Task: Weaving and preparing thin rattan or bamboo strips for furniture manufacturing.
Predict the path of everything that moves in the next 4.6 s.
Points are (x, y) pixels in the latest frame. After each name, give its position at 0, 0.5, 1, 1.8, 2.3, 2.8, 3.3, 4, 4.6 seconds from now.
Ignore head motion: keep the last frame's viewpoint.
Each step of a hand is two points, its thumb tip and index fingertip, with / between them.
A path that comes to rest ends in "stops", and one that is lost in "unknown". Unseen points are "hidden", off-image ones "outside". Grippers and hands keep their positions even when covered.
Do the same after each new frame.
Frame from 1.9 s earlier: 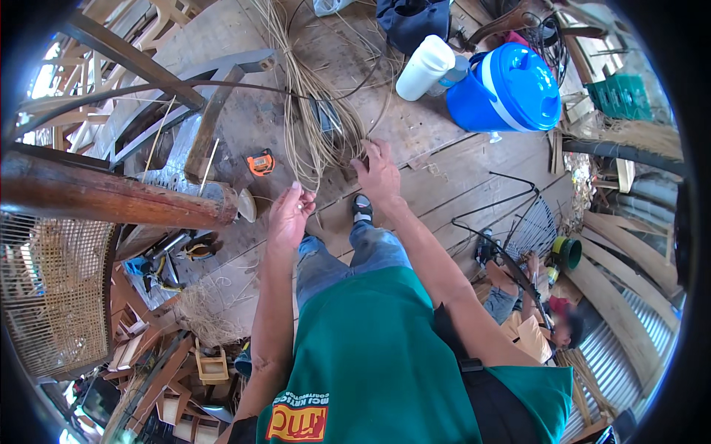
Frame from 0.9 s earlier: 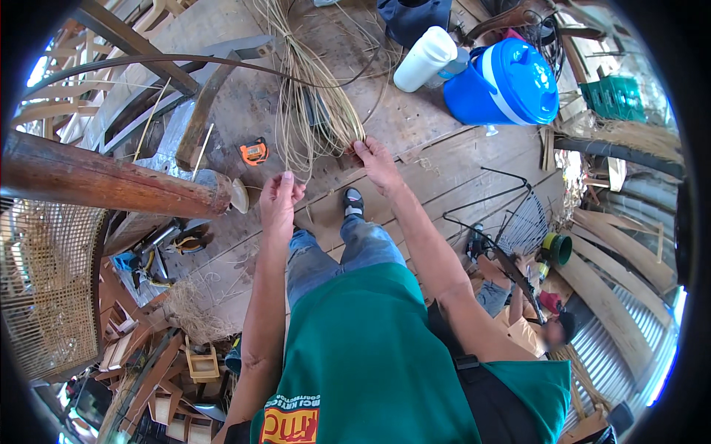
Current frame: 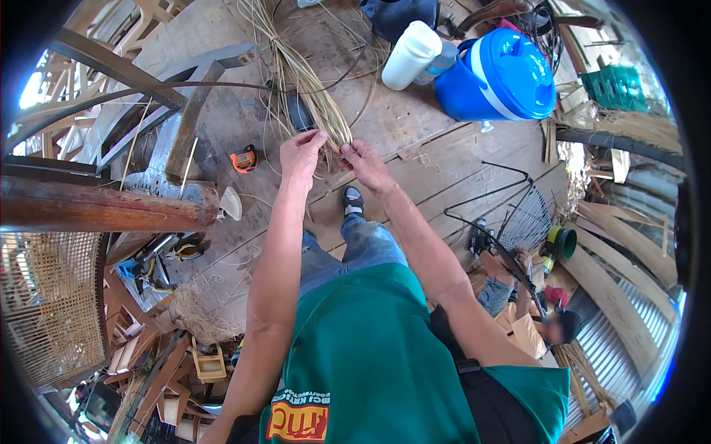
bundle of rattan strips: (311, 89) (313, 91) (316, 90) (343, 122) stops
single long rattan strip: (318, 140) (319, 147) (304, 175) (308, 215) (233, 322) (204, 368) (191, 390) (162, 408) outside
blue sponge: hidden hidden hidden hidden (110, 263) (110, 263) (110, 263) (173, 379) (184, 412)
left hand: (303, 134)/(302, 136) (300, 151)/(302, 148) (271, 164)/(282, 171) (314, 236)/(312, 229) (248, 393)/(248, 392) (268, 435)/(272, 435) (196, 407)/(199, 407) (162, 412)/(165, 411) outside
right hand: (321, 149)/(316, 153) (327, 148)/(320, 151) (343, 140)/(335, 145) (266, 185)/(280, 139) (230, 199)/(222, 172) (228, 322)/(227, 311) (133, 354)/(122, 350) (153, 411)/(150, 403) outside

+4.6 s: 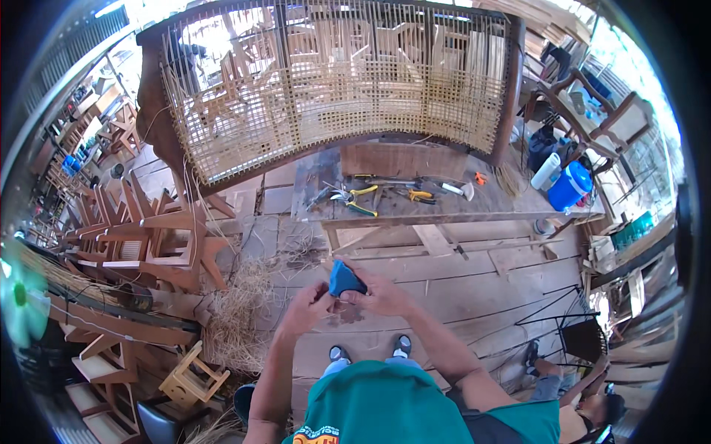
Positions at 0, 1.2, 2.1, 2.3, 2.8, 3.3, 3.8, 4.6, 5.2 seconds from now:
single long rattan strip: (333, 295) (381, 312) hidden hidden (416, 300) (437, 308) (411, 275) (380, 237) (433, 211)
blue sponge: (345, 279) (393, 307) (506, 295) (423, 306) (375, 299) (473, 301) (522, 263) (474, 172) (465, 171)
left hand: (316, 300)/(319, 303) (349, 328)/(336, 314) (287, 360)/(284, 362) (365, 322)/(365, 322) (405, 293)/(403, 292) (289, 323)/(287, 318) (251, 292)/(252, 288) (356, 248)/(353, 248) (425, 226)/(422, 231)
right hand: (323, 299)/(319, 263) (399, 306)/(394, 301) (505, 296)/(505, 292) (423, 310)/(421, 303) (408, 309)/(408, 300) (483, 301)/(479, 297) (507, 242)/(510, 242) (470, 149)/(473, 143) (471, 177)/(472, 171)

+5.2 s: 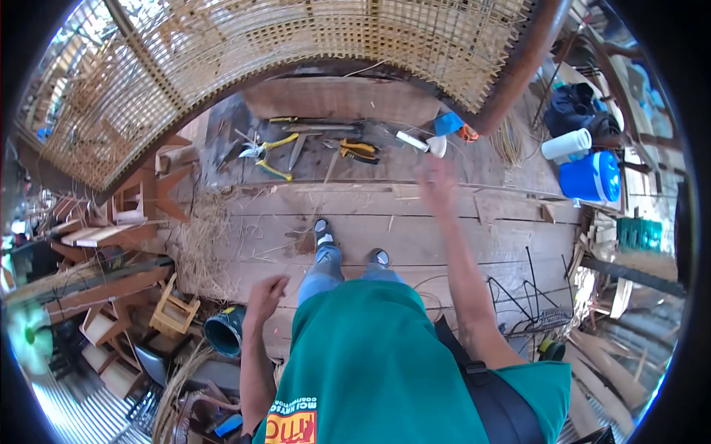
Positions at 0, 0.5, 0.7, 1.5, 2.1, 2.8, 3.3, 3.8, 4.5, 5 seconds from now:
single long rattan strip: (292, 251) (374, 250) (380, 252) (286, 241) (248, 258) (215, 266) (217, 279) (279, 279) (398, 275) (401, 275)
left hand: (267, 285)/(267, 286) (293, 267)/(291, 275) (294, 268)/(286, 277) (149, 287)/(151, 292) (124, 298)/(124, 303) (108, 315)/(111, 319) (109, 332)/(113, 334) (136, 317)/(137, 320) (243, 290)/(236, 297) (208, 273)/(200, 281)
right hand: (402, 175)/(410, 161) (412, 243)/(413, 242) (428, 245)/(431, 243) (447, 201)/(450, 200) (467, 225)/(474, 224) (461, 225)/(468, 224) (472, 229)/(480, 229) (462, 264)/(475, 249) (488, 260)/(489, 260) (522, 264)/(524, 266)

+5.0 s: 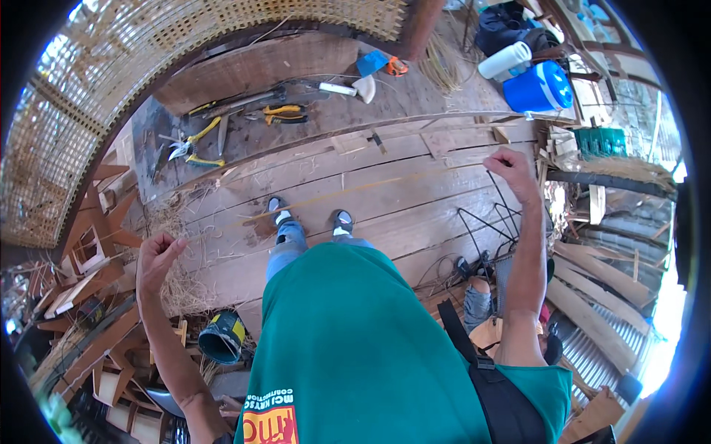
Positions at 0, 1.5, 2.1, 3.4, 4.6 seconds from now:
single long rattan strip: (344, 190) (227, 206) (230, 216) (247, 214) (247, 178)
left hand: (161, 243)/(156, 255) (131, 258)/(132, 265) (128, 271)/(128, 278) (180, 220)/(185, 216) (114, 198)/(117, 196)
right hand: (473, 166)/(476, 168) (334, 165)/(334, 165) (333, 176)/(335, 176) (263, 222)/(266, 220) (384, 196)/(384, 194)

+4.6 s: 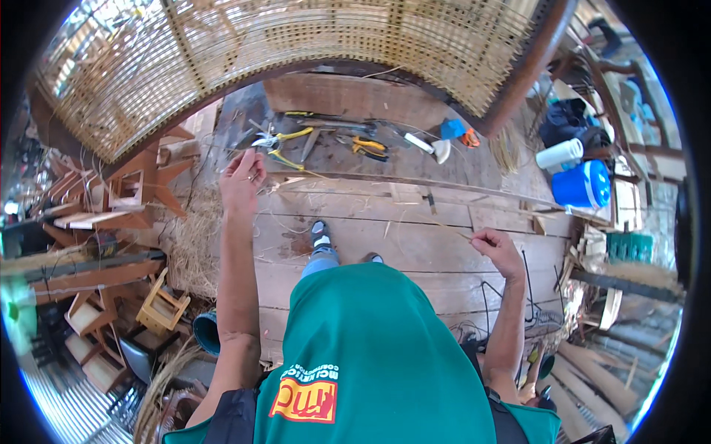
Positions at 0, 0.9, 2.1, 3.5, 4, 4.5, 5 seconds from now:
single long rattan strip: (367, 194) (414, 195) (415, 172) (347, 126) (372, 171) (355, 184) (327, 193)
left hand: (229, 154)/(233, 155) (376, 171)/(377, 169) (384, 139)/(392, 142) (306, 76)/(307, 68) (338, 169)/(342, 176) (175, 213)/(178, 213) (186, 205)/(184, 193)
right hand: (456, 246)/(455, 245) (396, 205)/(389, 198) (392, 169)/(392, 158) (347, 156)/(346, 155) (373, 149)/(374, 150) (481, 173)/(483, 175) (407, 168)/(409, 170)

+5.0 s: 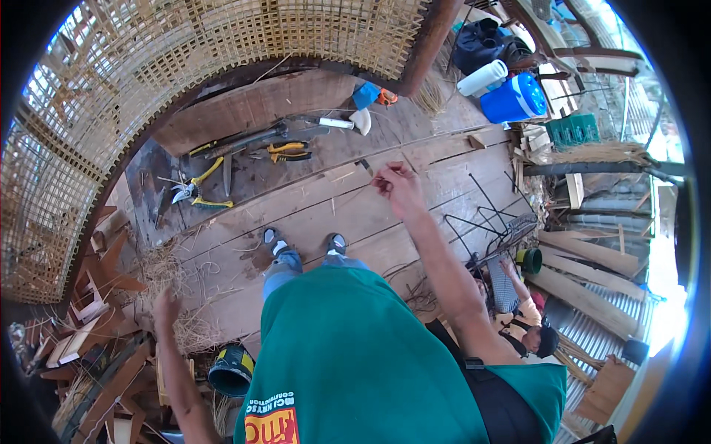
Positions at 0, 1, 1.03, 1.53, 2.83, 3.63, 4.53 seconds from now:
single long rattan strip: (291, 228) (211, 238) (208, 240) (181, 263) (193, 301) hidden (215, 237)
white-handled knife: (327, 122) (327, 122) (327, 122) (327, 122) (327, 122) (327, 122) (259, 195)
left hand: (159, 299)/(151, 287) (186, 257)/(190, 254) (183, 258)/(187, 255) (172, 290)/(176, 285) (193, 319)/(193, 314) (144, 272)/(139, 262) (203, 255)/(208, 249)
right hand: (365, 171)/(367, 170) (286, 145)/(289, 135) (277, 148)/(279, 135) (181, 214)/(159, 184) (166, 222)/(152, 195) (318, 123)/(318, 111) (206, 211)/(198, 212)

